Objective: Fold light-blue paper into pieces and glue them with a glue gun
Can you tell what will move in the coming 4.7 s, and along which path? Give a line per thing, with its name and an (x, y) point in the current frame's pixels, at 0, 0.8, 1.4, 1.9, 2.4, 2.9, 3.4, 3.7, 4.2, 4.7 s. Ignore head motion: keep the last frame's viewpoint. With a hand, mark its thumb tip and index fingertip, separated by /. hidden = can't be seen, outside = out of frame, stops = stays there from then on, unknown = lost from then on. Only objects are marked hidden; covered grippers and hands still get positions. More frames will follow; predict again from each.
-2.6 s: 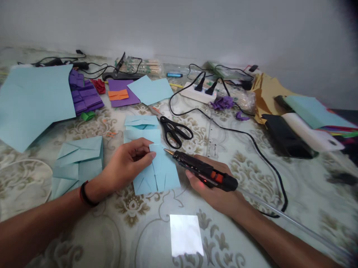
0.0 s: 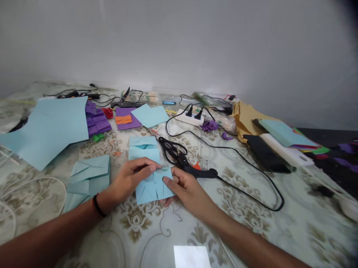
folded light-blue paper piece: (154, 185) (156, 183) (158, 191) (157, 197) (158, 202) (158, 206) (158, 197) (159, 193) (164, 187) (164, 188)
left hand: (153, 164)/(158, 169) (160, 168)/(157, 162) (161, 175)/(160, 178) (161, 179)/(154, 189) (162, 184)/(156, 194) (164, 186)/(156, 196) (164, 182)/(153, 191) (163, 180)/(154, 189) (163, 182)/(157, 188) (163, 186)/(158, 194)
right hand: (160, 178)/(161, 180) (166, 175)/(164, 183) (159, 185)/(167, 191) (160, 188)/(174, 194) (160, 189)/(181, 194) (162, 183)/(173, 196) (161, 184)/(169, 193) (159, 187)/(163, 190) (161, 188)/(164, 191) (161, 191)/(165, 192)

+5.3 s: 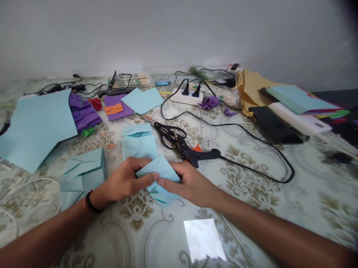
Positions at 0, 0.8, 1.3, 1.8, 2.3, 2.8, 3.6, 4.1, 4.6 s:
folded light-blue paper piece: (159, 179) (156, 173) (157, 184) (162, 187) (165, 188) (165, 189) (157, 221) (162, 231) (156, 228)
looped white cable: (25, 207) (25, 207) (25, 207) (25, 207) (25, 207) (25, 207) (25, 207) outside outside
left hand: (160, 173)/(153, 182) (158, 168)/(155, 176) (158, 184)/(144, 190) (160, 174)/(151, 186) (158, 167)/(148, 183) (160, 172)/(149, 183) unknown
right hand: (156, 183)/(162, 185) (160, 168)/(164, 183) unknown

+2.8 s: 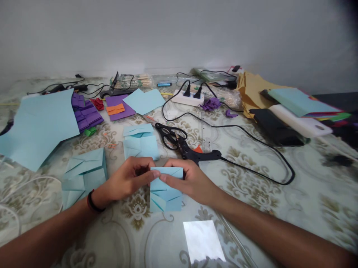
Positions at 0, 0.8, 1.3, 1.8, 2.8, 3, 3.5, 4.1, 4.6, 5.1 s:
folded light-blue paper piece: (166, 189) (158, 220) (163, 230) (157, 227) (150, 242) (152, 240) (147, 244) (153, 256) (152, 255) (152, 252)
black hot glue gun: (195, 155) (195, 155) (195, 155) (195, 155) (192, 155) (190, 158) (219, 152) (184, 241) (182, 237) (180, 237)
looped white cable: (26, 205) (26, 205) (24, 214) (3, 196) outside stops
right hand: (158, 175)/(167, 180) (162, 219)/(175, 208) (171, 224)/(168, 206) (167, 222)/(163, 203) (204, 165)/(198, 147) (205, 165)/(195, 147) (210, 161)/(208, 158) (174, 243)/(179, 251) (174, 237)/(179, 250) (173, 236)/(182, 253)

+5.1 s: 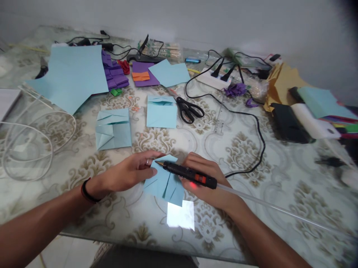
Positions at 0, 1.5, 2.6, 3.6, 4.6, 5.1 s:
folded light-blue paper piece: (164, 182) (163, 178) (162, 173) (161, 168) (160, 165) (160, 165)
black hot glue gun: (189, 174) (192, 171) (199, 166) (201, 164) (197, 165) (195, 166)
left hand: (158, 170)/(167, 159) (158, 171)/(168, 155) (157, 168)/(165, 152) (155, 163)/(162, 149) (153, 161)/(158, 144) (152, 161)/(158, 145)
right hand: (182, 175)/(188, 183) (186, 172)/(196, 180) (190, 167)/(198, 176) (193, 166)/(200, 173) (192, 169)/(201, 175) (190, 170)/(203, 176)

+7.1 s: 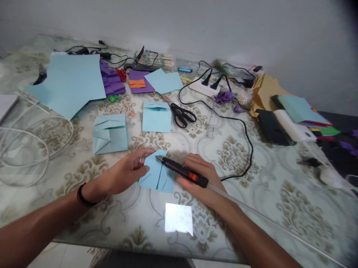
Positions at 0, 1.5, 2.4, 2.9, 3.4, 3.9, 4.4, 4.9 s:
folded light-blue paper piece: (157, 173) (156, 170) (159, 187) (160, 189) (159, 188) (158, 184) (150, 182) (153, 185)
black hot glue gun: (184, 171) (208, 150) (207, 143) stops
left hand: (149, 168)/(156, 154) (149, 166)/(151, 151) (151, 172)/(163, 167) (152, 166)/(163, 170) unknown
right hand: (177, 173)/(191, 179) (193, 152)/(197, 158) (169, 159)/(164, 164) (162, 172)/(165, 168) (160, 173)/(163, 167) (158, 172)/(159, 164) (157, 179)/(161, 176) (157, 176)/(172, 182)

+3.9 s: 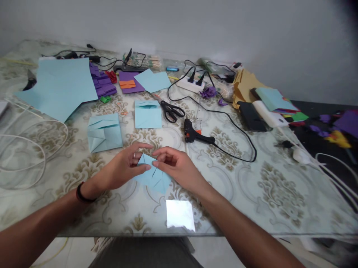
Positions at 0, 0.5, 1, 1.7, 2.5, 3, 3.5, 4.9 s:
folded light-blue paper piece: (152, 174) (145, 172) (147, 175) (146, 177) (147, 172) (146, 167) (145, 169) (142, 172)
left hand: (150, 165)/(152, 149) (148, 162)/(137, 168) (152, 166)/(139, 173) (150, 167)/(135, 174) (150, 166)/(140, 175) (149, 164)/(143, 172) stops
right hand: (152, 162)/(152, 156) (150, 168)/(155, 166) (150, 165)/(164, 171) (154, 160)/(158, 166) unknown

